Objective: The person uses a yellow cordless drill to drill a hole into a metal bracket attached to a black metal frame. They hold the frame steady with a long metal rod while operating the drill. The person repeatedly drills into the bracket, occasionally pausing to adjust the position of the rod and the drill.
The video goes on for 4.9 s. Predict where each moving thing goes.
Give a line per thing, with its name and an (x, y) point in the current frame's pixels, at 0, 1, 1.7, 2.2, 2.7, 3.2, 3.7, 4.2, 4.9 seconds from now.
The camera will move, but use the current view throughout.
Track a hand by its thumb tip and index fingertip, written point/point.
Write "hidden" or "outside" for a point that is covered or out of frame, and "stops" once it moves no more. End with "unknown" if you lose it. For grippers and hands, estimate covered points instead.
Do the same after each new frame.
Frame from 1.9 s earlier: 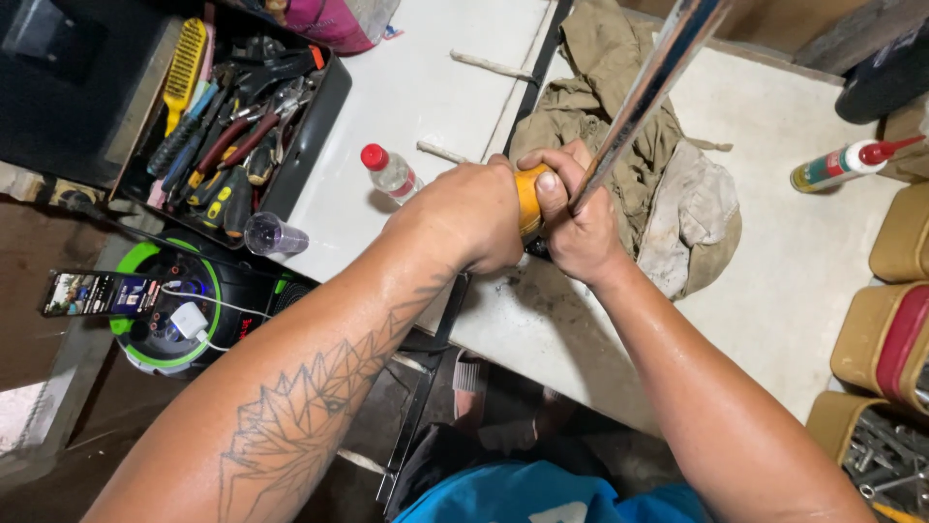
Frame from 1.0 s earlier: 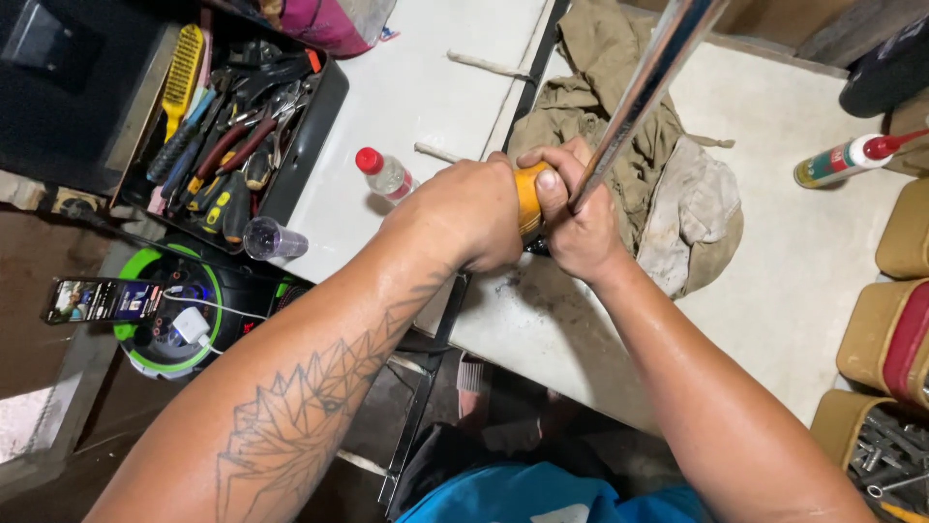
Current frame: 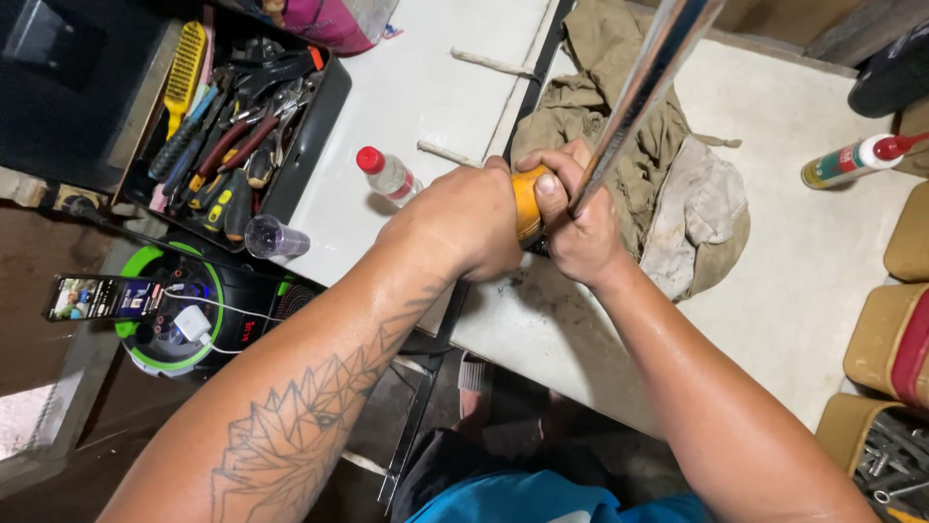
yellow electric drill: (525, 202) (541, 193) (537, 204) (508, 222) (381, 306) (403, 308) (402, 317) stops
long chrome rod with flat bracket end: (621, 122) (638, 119) (630, 130) (651, 115) (645, 169) (639, 177) (635, 190) (639, 178) (622, 181)
small clear bottle with red cap: (389, 176) (389, 176) (389, 176) (389, 176) (389, 176) (389, 176) (389, 176) (389, 176) (443, 213)
left hand: (515, 239)/(489, 199) (524, 217)/(501, 185) (521, 234)/(499, 200) (486, 262)/(476, 212) (374, 339)/(371, 314) (401, 338)/(402, 316) (404, 345)/(389, 347) (387, 290)/(327, 254) (451, 247)/(447, 197)
right hand: (548, 171)/(524, 157) (564, 167)/(537, 151) (560, 174)/(534, 159) (560, 191)/(579, 127) (617, 203)/(615, 101) (722, 171)/(625, 175) (691, 198)/(605, 193) (703, 178)/(618, 185) (668, 187)/(586, 212)

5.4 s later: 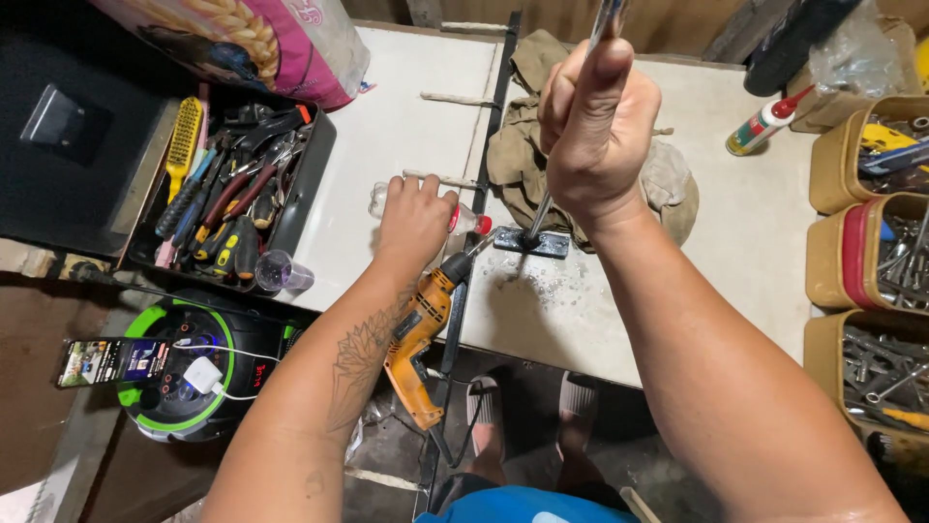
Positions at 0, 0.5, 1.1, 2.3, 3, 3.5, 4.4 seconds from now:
long chrome rod with flat bracket end: (584, 94) (585, 100) (553, 104) (549, 101) (549, 91) (547, 97) (518, 95)
small clear bottle with red cap: (436, 212) (440, 201) (441, 198) (447, 199) (407, 184) (365, 200) (364, 204)
left hand: (437, 206)/(446, 204) (448, 200)/(455, 199) (455, 195)/(459, 196) (461, 196)/(463, 198) (420, 214)/(406, 174) (389, 220)/(356, 193) (410, 364)/(388, 353)
right hand: (619, 52)/(562, 134) (627, 51)/(561, 130) (572, 69)/(534, 134) (565, 42)/(527, 129) (578, 61)/(541, 122) (573, 79)/(544, 129) (563, 7)/(499, 59)

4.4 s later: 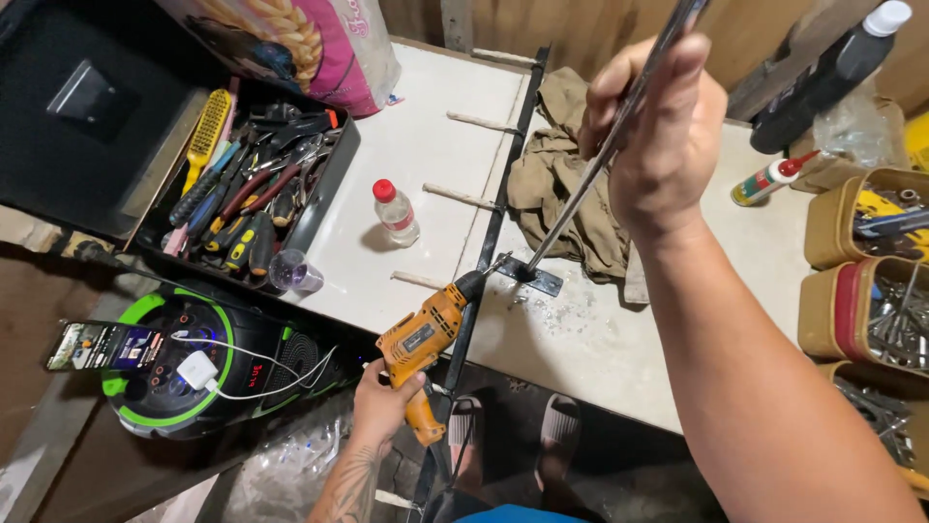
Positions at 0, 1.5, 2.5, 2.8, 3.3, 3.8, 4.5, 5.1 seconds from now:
yellow electric drill: (421, 334) (469, 269) (519, 232) (526, 228) (541, 224) (549, 225) (543, 224) (537, 227)
long chrome rod with flat bracket end: (618, 131) (633, 144) (582, 171) (582, 166) (594, 170) (609, 172) (604, 172) (596, 174)
left hand: (420, 375)/(397, 363) (451, 303)/(439, 253) (507, 260)/(494, 218) (515, 259)/(499, 221) (521, 251)/(518, 224) (531, 241)/(517, 223) (524, 248)/(512, 224) (515, 250)/(507, 222)
right hand: (694, 61)/(595, 95) (660, 123)/(596, 189) (519, 191)/(529, 191) (524, 188)/(531, 190) (542, 188)/(553, 201) (554, 185)/(557, 193) (550, 184)/(552, 192) (544, 186)/(546, 196)

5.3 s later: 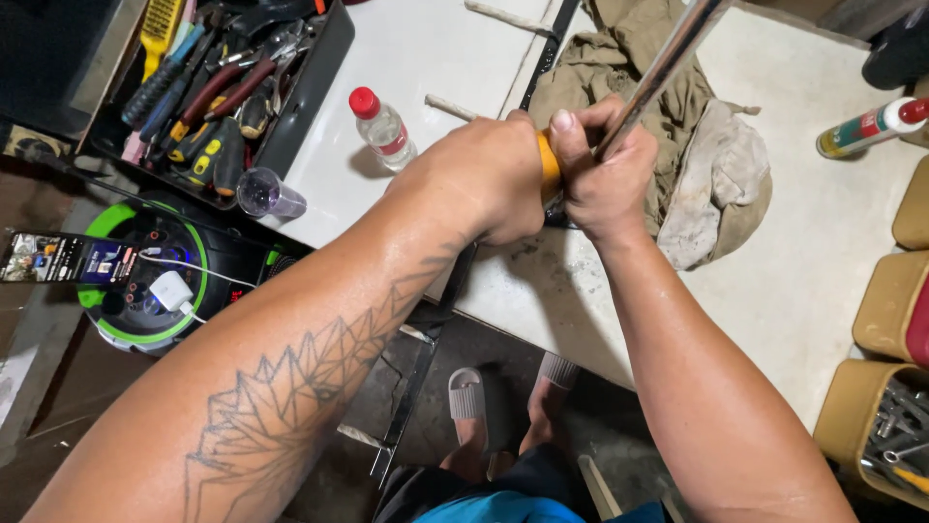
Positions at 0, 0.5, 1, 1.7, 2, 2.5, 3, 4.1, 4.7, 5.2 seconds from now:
long chrome rod with flat bracket end: (642, 96) (648, 97) (655, 93) (654, 93) (654, 95) (655, 95) (653, 95) (662, 94) (662, 96) (645, 94)
left hand: (511, 202)/(509, 157) (520, 200)/(509, 164) (526, 197)/(513, 157) (512, 200)/(525, 155) (514, 200)/(526, 159) (511, 199)/(524, 157) (515, 195)/(524, 157) (515, 196)/(527, 152) (510, 196)/(526, 147) (509, 196)/(520, 152)

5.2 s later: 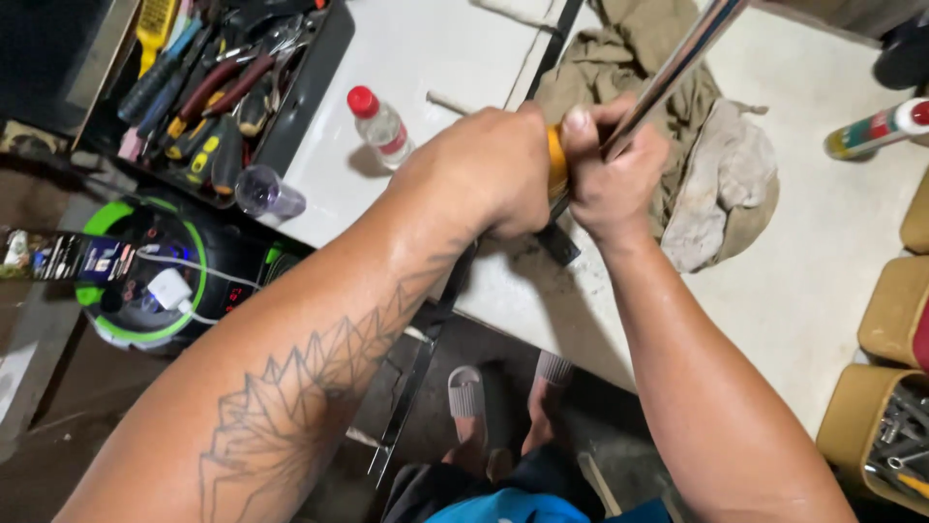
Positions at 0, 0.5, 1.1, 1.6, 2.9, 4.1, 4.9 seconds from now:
yellow electric drill: (556, 160) (550, 158) (561, 161) (559, 162) (562, 158) (541, 162) (420, 242)
long chrome rod with flat bracket end: (653, 94) (637, 91) (653, 88) (645, 91) (648, 90) (664, 72) (740, 119)
left hand: (513, 199)/(524, 153) (505, 192)/(516, 152) (516, 201)/(525, 156) (517, 203)/(524, 154) (521, 196)/(526, 153) (532, 221)/(511, 156) (404, 284)/(393, 235)
right hand: (575, 114)/(581, 133) (565, 107)/(570, 127) (577, 111)/(580, 130) (574, 111)/(580, 133) (577, 110)/(580, 126) (582, 121)/(570, 126) (706, 82)/(647, 160)

